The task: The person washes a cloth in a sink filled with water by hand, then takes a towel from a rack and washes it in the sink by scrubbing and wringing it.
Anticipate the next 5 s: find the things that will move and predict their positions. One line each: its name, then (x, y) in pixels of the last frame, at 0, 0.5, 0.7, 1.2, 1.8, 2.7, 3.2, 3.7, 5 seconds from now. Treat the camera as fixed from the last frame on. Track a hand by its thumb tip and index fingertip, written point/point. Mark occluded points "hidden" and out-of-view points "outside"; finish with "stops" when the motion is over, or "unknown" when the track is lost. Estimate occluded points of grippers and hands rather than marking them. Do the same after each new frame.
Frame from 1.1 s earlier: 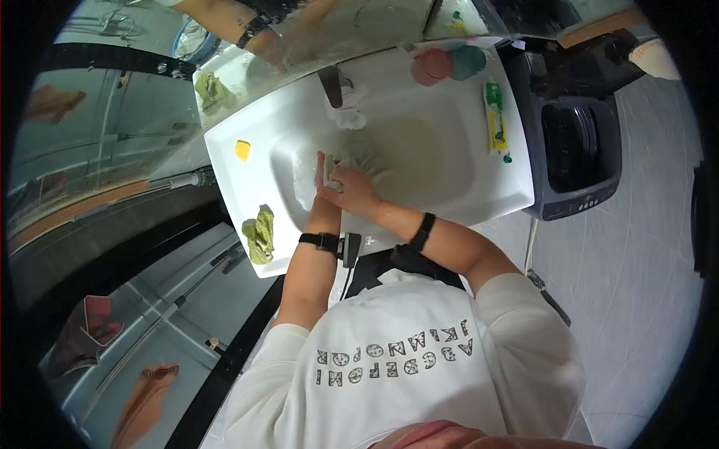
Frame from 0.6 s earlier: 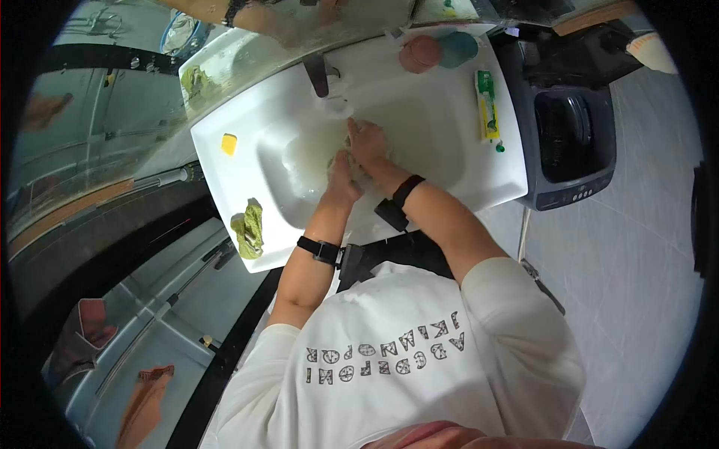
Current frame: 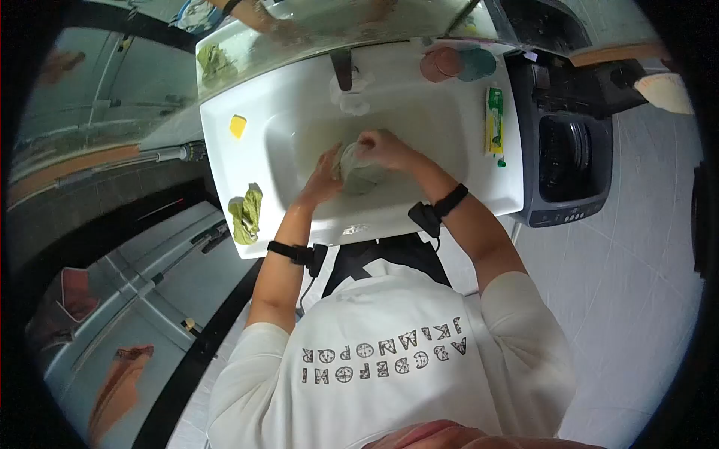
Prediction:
pale gray-green cloth: (357, 168) (338, 159) (344, 160) (348, 160) (369, 149) (352, 152) (368, 146) (367, 148) (357, 155)
left hand: (349, 173)/(341, 154) (305, 150)/(319, 141) (340, 153)/(350, 146) (350, 145)/(339, 136) (368, 166)/(357, 143) (345, 129)/(363, 133) (346, 155)/(352, 154) (354, 163)/(344, 150) (322, 162)/(319, 166)
right hand: (362, 148)/(369, 144) (368, 153)/(363, 132) (344, 166)/(345, 149) (352, 138)/(359, 130) (383, 160)/(377, 135) (335, 169)/(338, 156) (377, 124)/(391, 115) (391, 159)/(388, 140) (382, 145)/(381, 130)

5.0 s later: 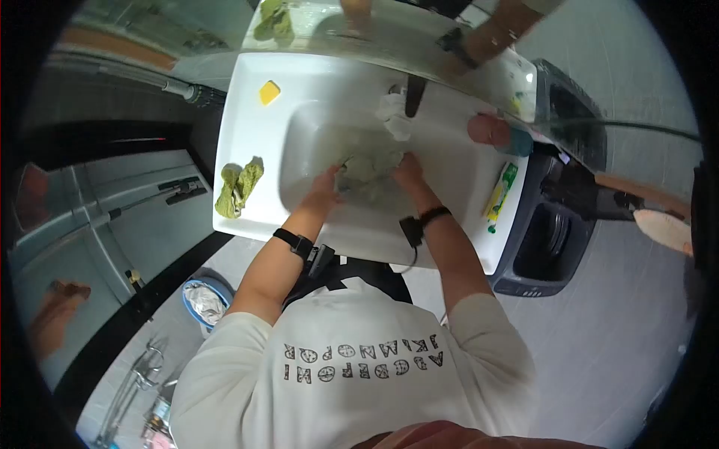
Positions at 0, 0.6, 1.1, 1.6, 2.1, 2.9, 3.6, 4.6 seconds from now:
pale gray-green cloth: (368, 172) (405, 191) (384, 170) (386, 172) (394, 188) (368, 204) (244, 220) (248, 223)
left hand: (337, 165)/(328, 167) (369, 168)/(383, 173) (359, 165)/(376, 162) (361, 145)/(379, 151) (391, 197)/(386, 173) (375, 244)/(377, 241) (227, 195)/(188, 192) (224, 196)/(202, 191)
right hand: (395, 172)/(399, 157) (440, 212)/(420, 178) (418, 139)/(395, 134) (414, 156)/(403, 151) (402, 142)/(387, 155) (350, 189)/(354, 191) (379, 178)/(382, 174) (402, 150)/(397, 120)

